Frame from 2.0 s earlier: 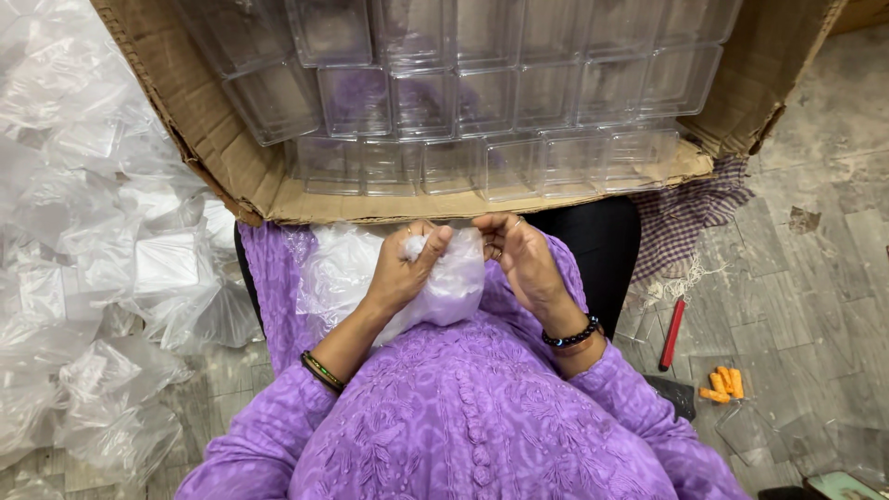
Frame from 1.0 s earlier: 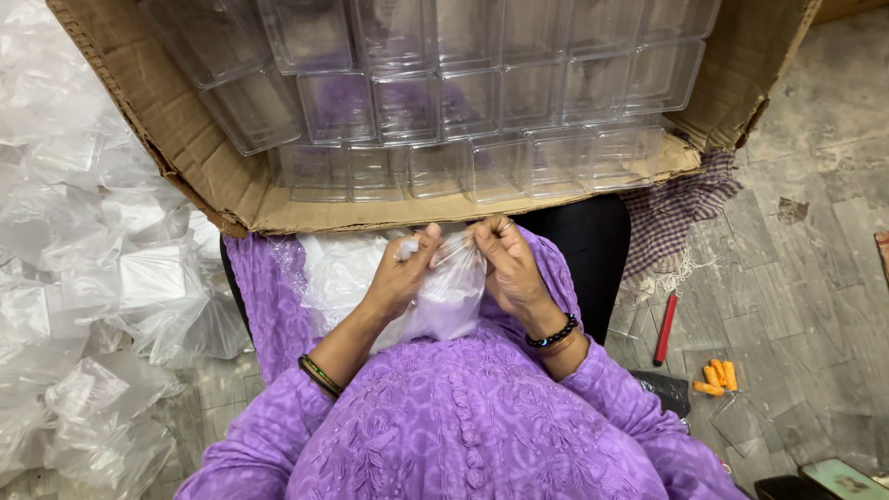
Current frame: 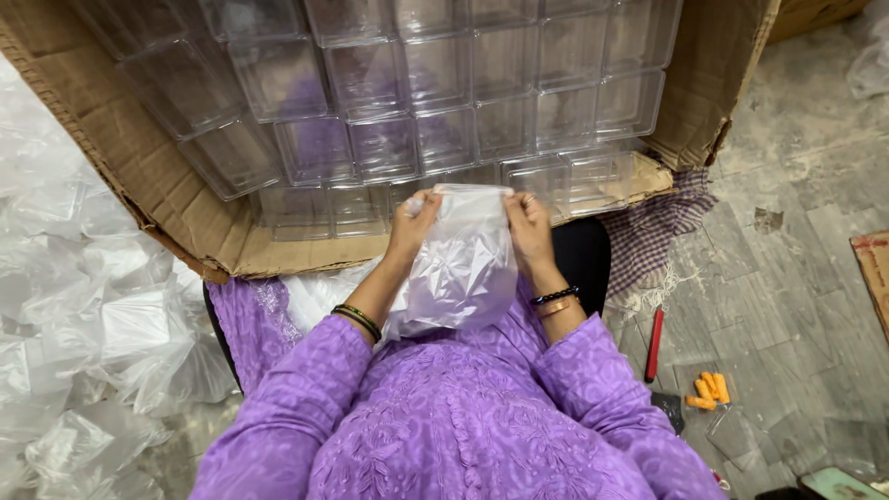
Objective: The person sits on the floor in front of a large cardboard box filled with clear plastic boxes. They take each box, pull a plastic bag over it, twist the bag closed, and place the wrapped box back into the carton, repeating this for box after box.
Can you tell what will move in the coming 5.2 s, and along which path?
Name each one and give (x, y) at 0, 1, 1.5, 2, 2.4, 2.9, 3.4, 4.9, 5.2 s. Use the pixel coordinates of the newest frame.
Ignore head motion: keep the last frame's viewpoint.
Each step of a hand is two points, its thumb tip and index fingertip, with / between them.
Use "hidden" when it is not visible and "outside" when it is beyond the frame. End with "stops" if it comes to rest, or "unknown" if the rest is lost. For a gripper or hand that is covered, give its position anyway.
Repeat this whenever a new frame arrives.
thin translucent plastic bag: (458, 261) (372, 323) (114, 359) hidden hidden hidden hidden hidden hidden
clear plastic box: (469, 215) (372, 315) (101, 352) hidden hidden hidden hidden hidden hidden
thin translucent plastic bag: hidden hidden hidden hidden (309, 359) (353, 322) (386, 321) (436, 245) (426, 257)
clear plastic box: hidden hidden hidden hidden hidden (417, 206) (417, 206) (450, 196) (447, 213)
left hand: (442, 190)/(449, 191) (320, 331)/(347, 319) (84, 344)/(83, 326) (84, 322)/(92, 276) (361, 247)/(363, 217) (368, 259)/(366, 252) (396, 258)/(390, 261) (433, 176)/(426, 172) (427, 190)/(430, 188)
right hand: (507, 191)/(503, 208) (416, 240)/(419, 232) (590, 168)/(650, 137) (512, 187)/(556, 137) (380, 291)/(355, 238) (413, 249)/(411, 239) (423, 247)/(423, 246) (486, 176)/(486, 161) (483, 187)/(483, 203)

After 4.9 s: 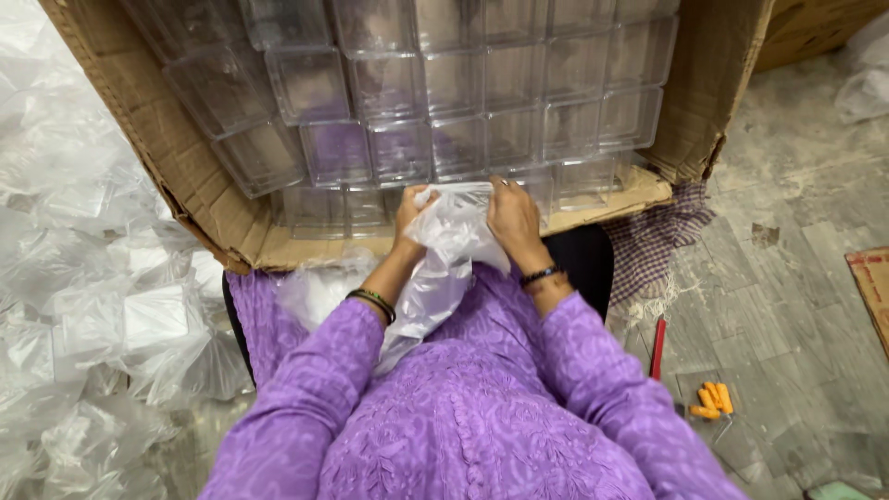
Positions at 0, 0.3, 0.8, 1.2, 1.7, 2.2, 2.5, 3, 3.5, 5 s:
thin translucent plastic bag: (444, 250) (434, 262) (418, 308) (161, 285) (114, 309) (114, 309) (114, 309) (114, 309) hidden hidden
clear plastic box: (458, 206) (455, 221) (444, 283) (155, 270) (114, 309) (114, 309) (114, 309) (114, 309) hidden hidden
thin translucent plastic bag: hidden hidden hidden (316, 345) (224, 386) (251, 390) (223, 467) (245, 336) (319, 307) (399, 247)
left hand: (442, 187)/(435, 183) (436, 200)/(439, 199) (424, 292)/(439, 300) (165, 278)/(172, 290) (224, 301)/(221, 285) (205, 297)/(206, 302) (298, 415)/(250, 400) (220, 326)/(238, 330) (330, 271)/(340, 276) (389, 247)/(392, 241)
right hand: (493, 188)/(493, 173) (490, 198)/(490, 213) (443, 227)/(440, 231) (414, 247)/(418, 250) (343, 345)/(318, 304) (359, 392)/(337, 379) (353, 387)/(336, 379) (350, 317)/(339, 304) (364, 256)/(357, 248) (444, 224)/(444, 218)

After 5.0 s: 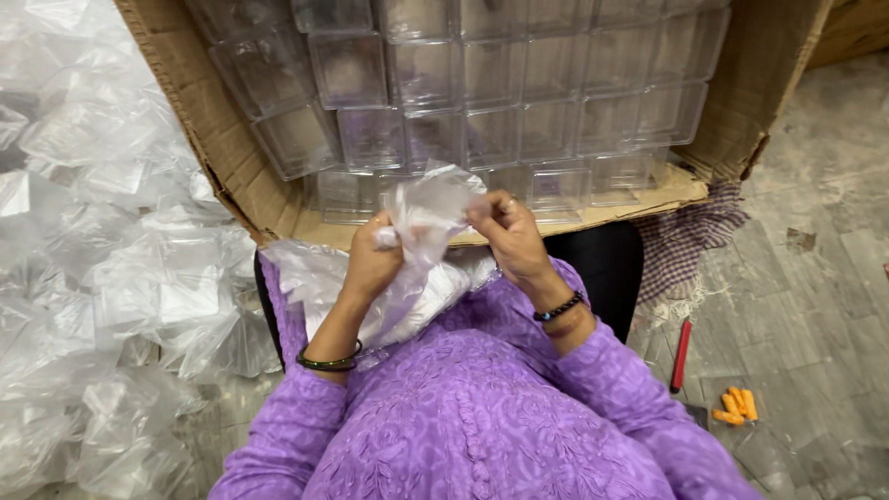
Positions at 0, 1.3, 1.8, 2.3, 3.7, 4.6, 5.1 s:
thin translucent plastic bag: (424, 236) (443, 250) (436, 282) (439, 273) (440, 293) (444, 297) (455, 293)
left hand: (413, 236)/(417, 230) (427, 205)/(431, 205) (462, 223)/(455, 231) (443, 220)/(424, 236) (453, 228)/(452, 248) (465, 243)/(466, 251) (466, 245)/(473, 254)
right hand: (470, 215)/(470, 209) (511, 227)/(509, 236) (480, 235)/(473, 192) (475, 218)/(476, 213) (484, 227)/(481, 231) (490, 238)/(486, 247) (501, 228)/(498, 243)

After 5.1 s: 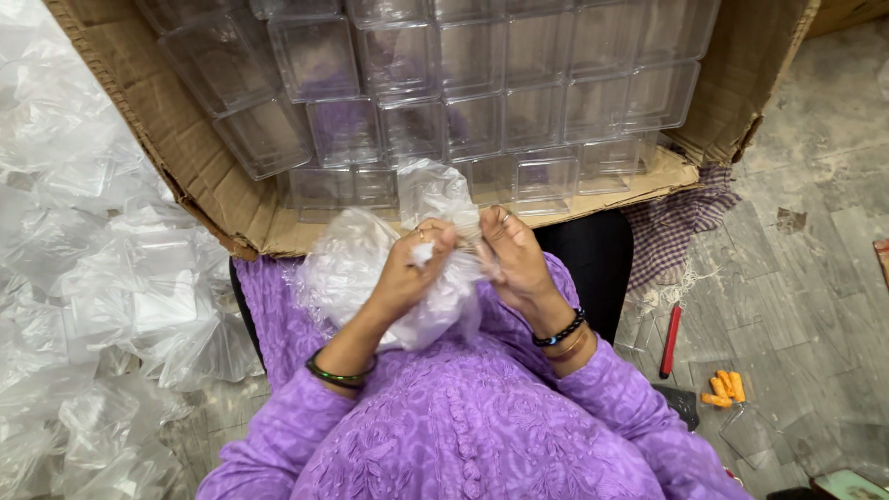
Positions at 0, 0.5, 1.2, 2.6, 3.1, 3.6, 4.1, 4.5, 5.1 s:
thin translucent plastic bag: (442, 289) (498, 239) (497, 247) hidden hidden hidden hidden hidden hidden
clear plastic box: (545, 182) (545, 182) (541, 230) hidden hidden hidden hidden hidden hidden
thin translucent plastic bag: hidden hidden hidden (262, 340) (403, 276) (401, 249) (401, 245) (405, 234) outside
left hand: (451, 241)/(459, 248) (506, 166)/(509, 157) (505, 218)/(509, 224) (310, 232)/(300, 226) (430, 213)/(417, 225) (403, 182)/(405, 184) (406, 188)/(406, 189) (393, 162)/(406, 183) outside
right hand: (488, 220)/(485, 235) (583, 171)/(580, 167) (580, 205)/(568, 198) (442, 208)/(441, 207) (458, 200)/(452, 200) (439, 170)/(435, 176) (442, 137)/(442, 152) (441, 128)/(435, 147) outside

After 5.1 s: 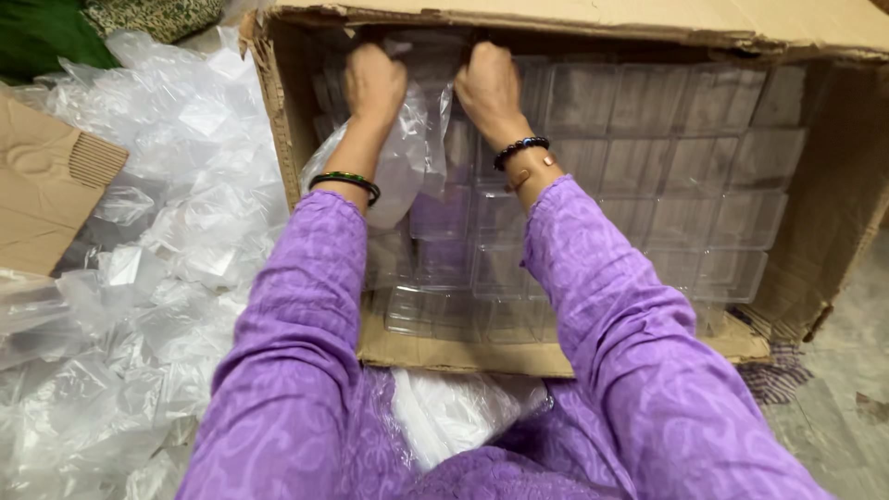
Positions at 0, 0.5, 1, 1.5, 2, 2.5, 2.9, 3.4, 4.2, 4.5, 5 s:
thin translucent plastic bag: (403, 132) (418, 135) (443, 228) (444, 275) (410, 357) hidden hidden hidden hidden hidden hidden
clear plastic box: hidden (447, 57) (448, 187) (444, 240) (410, 339) hidden hidden hidden hidden hidden hidden
thin translucent plastic bag: hidden hidden hidden hidden hidden (350, 389) (259, 348) (361, 373) (428, 387) (404, 259) (381, 174)
left hand: (395, 55)/(388, 51) (402, 42)/(404, 36) (406, 166)/(413, 177) (412, 224)/(430, 223) (384, 296)/(393, 299) (320, 341)/(323, 351) (237, 257)/(252, 264) (325, 317)/(323, 279) (392, 313)/(409, 319) (363, 199)/(364, 179) (338, 128)/(338, 136)
right hand: (464, 56)/(473, 61) (488, 52)/(491, 60) (490, 165)/(482, 164) (487, 225)/(484, 217) (458, 337)/(456, 335) (425, 313)/(430, 308) (439, 338)/(438, 334) (380, 319)/(375, 310) (458, 286)/(456, 293) (441, 214)/(441, 210) (392, 92)/(397, 104)

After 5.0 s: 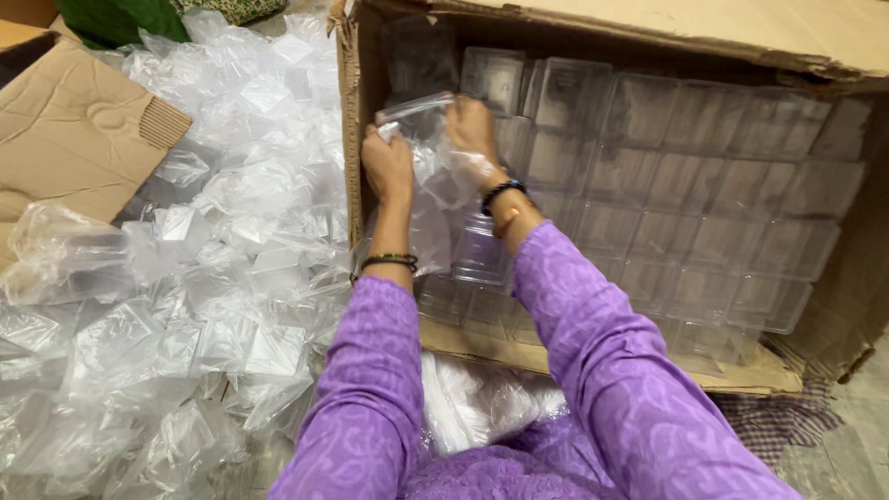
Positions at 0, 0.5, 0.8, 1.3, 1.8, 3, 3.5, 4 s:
thin translucent plastic bag: (424, 167) (410, 220) (358, 419) (369, 450) (342, 368) hidden hidden hidden
clear plastic box: (421, 125) (416, 200) (345, 390) (366, 419) (338, 347) hidden hidden hidden
clear plastic box: hidden hidden hidden hidden hidden (436, 298) (488, 347) (498, 353)
thin translucent plastic bag: hidden hidden hidden hidden hidden (404, 379) (410, 413) (425, 430)
left hand: (389, 118)/(388, 125) (374, 210)/(387, 213) (328, 353)/(345, 350) (347, 386)/(365, 380) (293, 332)/(312, 321) (413, 337)/(426, 274) (441, 380)/(477, 323) (477, 376)/(480, 314)
right hand: (446, 88)/(448, 101) (473, 205)/(478, 211) (393, 361)/(393, 371) (396, 372)/(407, 381) (392, 226)/(400, 216) (455, 297)/(464, 275) (521, 320)/(523, 289) (494, 400)/(518, 331)

